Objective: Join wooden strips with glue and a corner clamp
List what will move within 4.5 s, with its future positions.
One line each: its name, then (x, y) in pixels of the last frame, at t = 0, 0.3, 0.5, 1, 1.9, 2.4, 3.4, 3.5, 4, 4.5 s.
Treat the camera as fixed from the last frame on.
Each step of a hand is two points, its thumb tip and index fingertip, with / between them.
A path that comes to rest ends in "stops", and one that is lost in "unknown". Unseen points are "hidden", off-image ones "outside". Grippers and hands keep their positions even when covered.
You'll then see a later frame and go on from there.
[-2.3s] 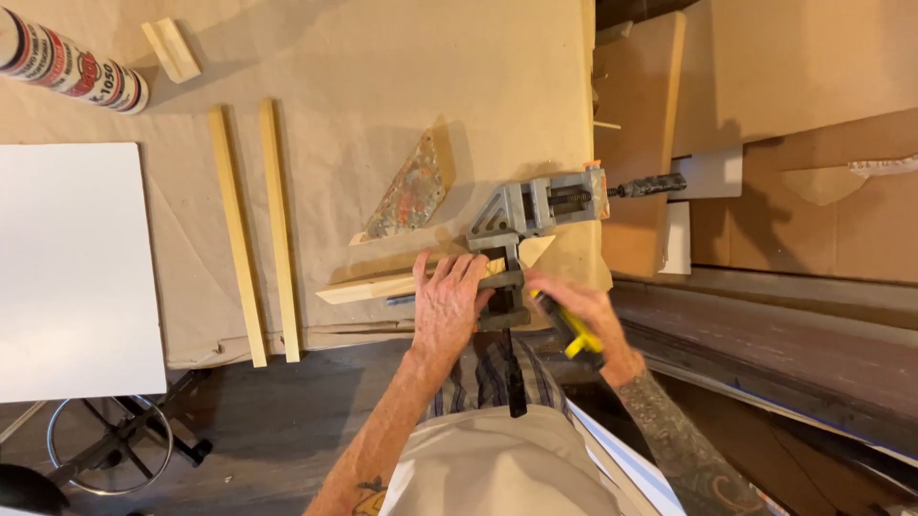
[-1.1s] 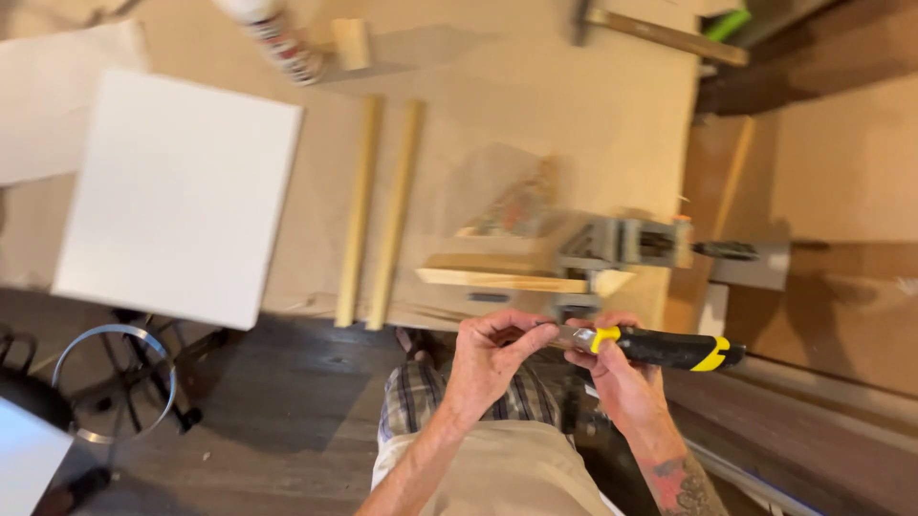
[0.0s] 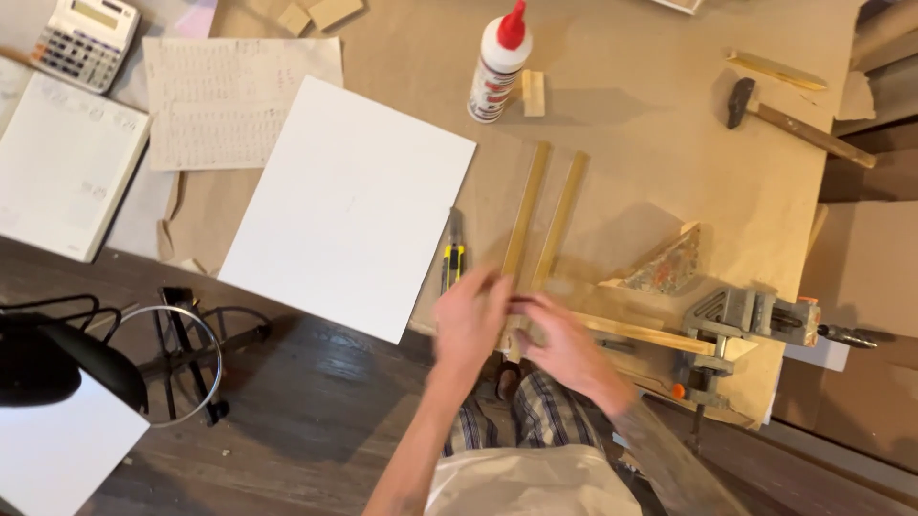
white glue bottle with red nozzle: (498, 67) (498, 67) (498, 67) (487, 69) outside outside outside outside outside outside
L-shaped gold and white frame piece: (524, 222) (520, 218) (494, 288) (331, 361) (417, 492) (422, 514) outside outside outside outside
left hand: (515, 282)/(510, 279) (526, 240)/(513, 212) (520, 278)/(514, 237) (397, 347)/(410, 351) (587, 412)/(547, 417) (604, 438)/(558, 439) (604, 443)/(561, 438) (603, 442)/(562, 441) (605, 448)/(562, 442) (605, 458)/(561, 451)
right hand: (515, 337)/(498, 308) (703, 239)/(627, 279) (660, 125)/(609, 155) (524, 64)/(470, 66) outside outside outside outside outside outside

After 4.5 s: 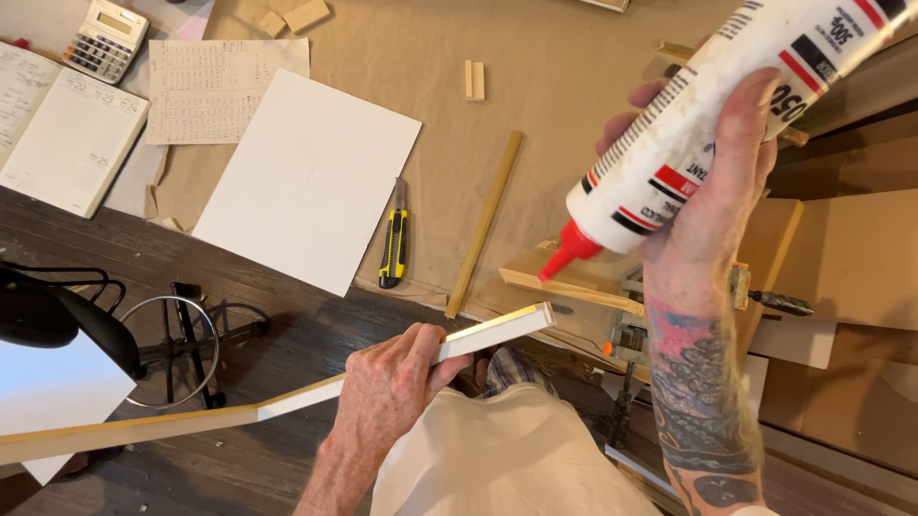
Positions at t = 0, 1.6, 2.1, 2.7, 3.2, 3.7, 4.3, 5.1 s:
white glue bottle with red nozzle: (717, 118) (582, 202) (574, 243) (652, 116) (646, 116) (642, 114) (494, 113) (449, 101)
L-shaped gold and white frame piece: (293, 401) (297, 368) (315, 360) (279, 422) (280, 422) (281, 425) (374, 382) (222, 449)
right hand: (760, 95)/(692, 63) (649, 198)/(523, 127) (632, 227)/(534, 178) (706, 73)/(625, 52) (698, 66)/(621, 51) (703, 63)/(622, 47) (483, 132)/(467, 101) (480, 261)/(426, 247)

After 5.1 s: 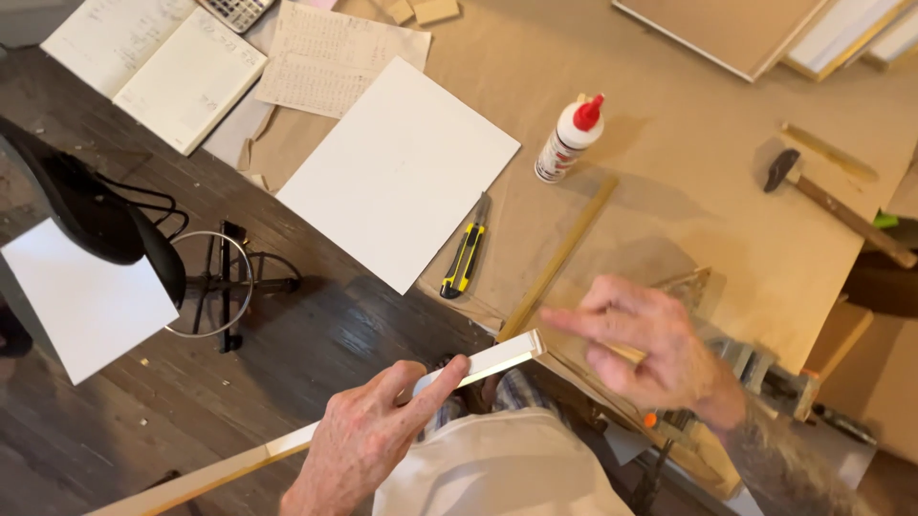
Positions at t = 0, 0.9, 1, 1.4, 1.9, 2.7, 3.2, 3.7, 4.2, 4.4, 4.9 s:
L-shaped gold and white frame piece: (294, 441) (315, 442) (315, 446) (319, 457) (326, 459) (320, 470) (319, 471) (322, 478) (325, 481) (284, 481) (390, 473)
left hand: (405, 390)/(455, 361) (420, 396)/(484, 380) (421, 398)/(486, 384) (426, 408)/(494, 395) (428, 406)/(499, 397) (436, 411)/(501, 400) (430, 415)/(499, 405) (427, 422)/(498, 410) (446, 429)/(499, 413) (403, 423)/(422, 390) (54, 500)/(72, 493)
right hand: (589, 329)/(548, 307) (635, 375)/(594, 360) (633, 378)/(594, 367) (639, 383)/(609, 379) (697, 454)/(636, 423) (674, 452)/(606, 409) (691, 484)/(609, 413) (730, 500)/(615, 407) (684, 332)/(620, 284) (595, 269)/(585, 217) (631, 292)/(625, 233)

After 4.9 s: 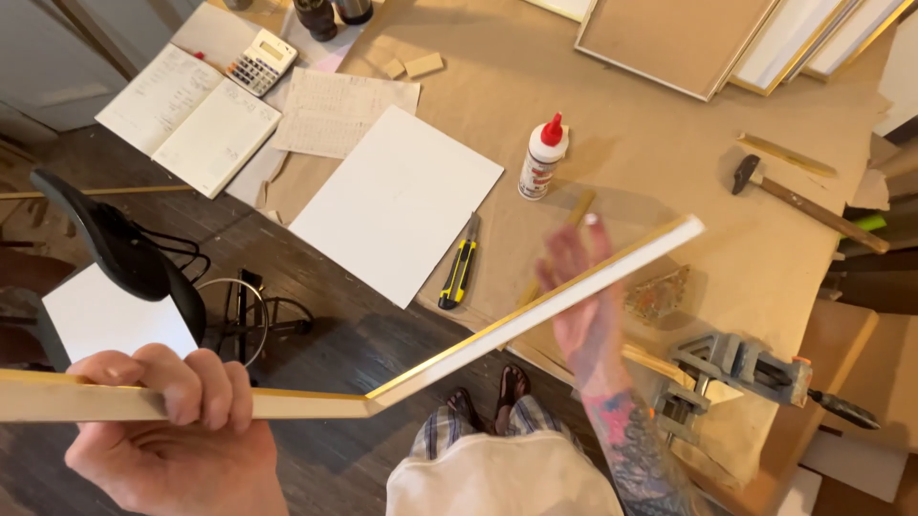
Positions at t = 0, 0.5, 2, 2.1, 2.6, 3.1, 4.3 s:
L-shaped gold and white frame piece: (380, 398) (316, 442) (293, 438) (294, 438) (299, 437) (294, 437) (289, 431)
right hand: (594, 266)/(588, 222) (599, 278)/(619, 211) (606, 417)/(569, 348) (609, 418)/(567, 349) (694, 445)/(599, 394) (672, 410)/(560, 353) (695, 439)/(566, 369)

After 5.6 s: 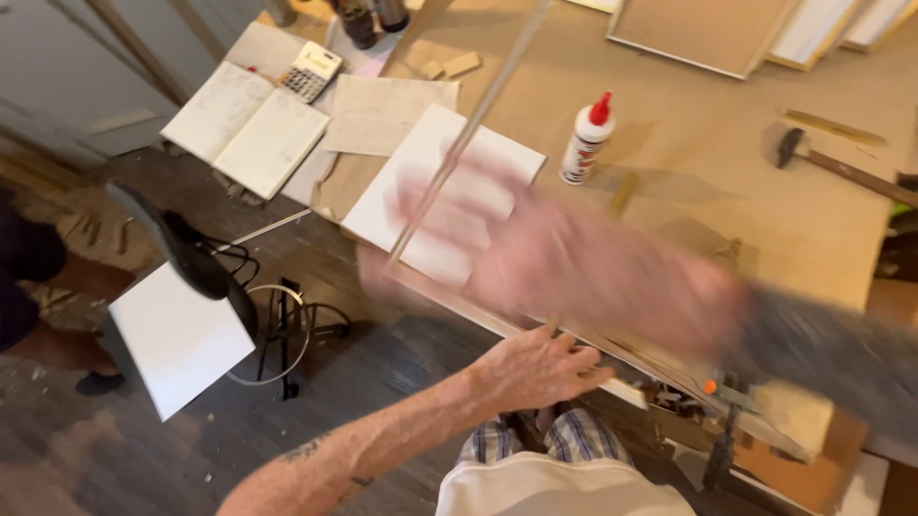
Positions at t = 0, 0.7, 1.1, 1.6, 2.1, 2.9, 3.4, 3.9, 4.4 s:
L-shaped gold and white frame piece: (409, 277) outside (864, 221) (829, 224) (820, 215) (811, 210) stops
L-shaped gold and white frame piece: (620, 201) (620, 201) (620, 201) (681, 195) (504, 219) (408, 273) (403, 213) (451, 132) (450, 163)
left hand: (571, 371)/(586, 370) (669, 308)/(717, 310) (601, 267)/(588, 230) (547, 289)/(554, 266) (425, 292)/(439, 282) (484, 353)/(447, 364) (479, 338)/(445, 350) (480, 293)/(451, 310) (467, 293)/(435, 312)
right hand: (510, 237)/(414, 191) outside (829, 273)/(909, 252) (809, 273)/(870, 251) (797, 265)/(862, 242) (572, 314)/(563, 272) (582, 298)/(558, 259) (638, 222)/(567, 221) (618, 167)/(546, 151)

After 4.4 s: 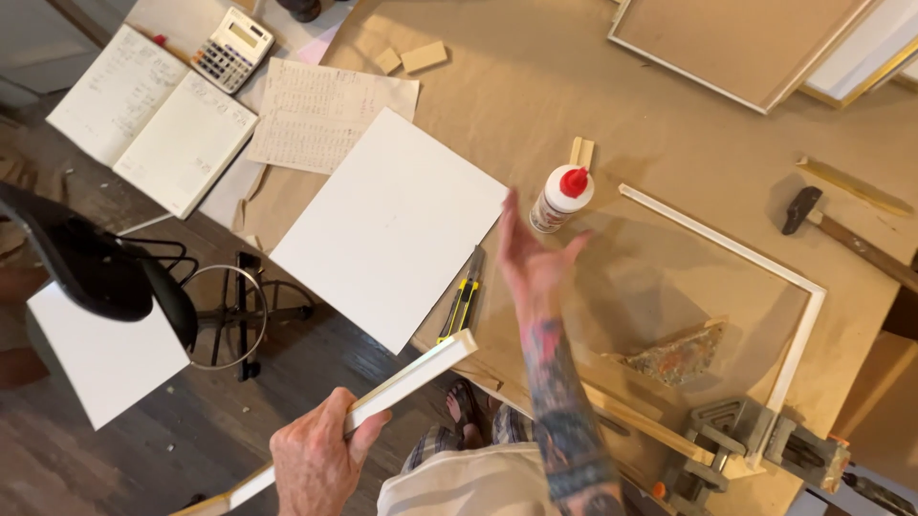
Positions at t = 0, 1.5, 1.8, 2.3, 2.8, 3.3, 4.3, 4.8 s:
white glue bottle with red nozzle: (561, 199) outside outside outside (586, 515) (673, 412) (510, 479) outside
L-shaped gold and white frame piece: (255, 484) outside outside outside outside outside (271, 439) outside
left hand: (385, 416)/(348, 430) (400, 513)/outside outside outside outside (361, 505)/(321, 515) (75, 299)/(112, 285) outside/(375, 465)
right hand: (597, 231)/(514, 197) outside/(600, 401) outside/(574, 432) outside/(575, 430) outside/(564, 403) (827, 475)/(682, 302) (571, 490)/(456, 333) outside/(385, 376)

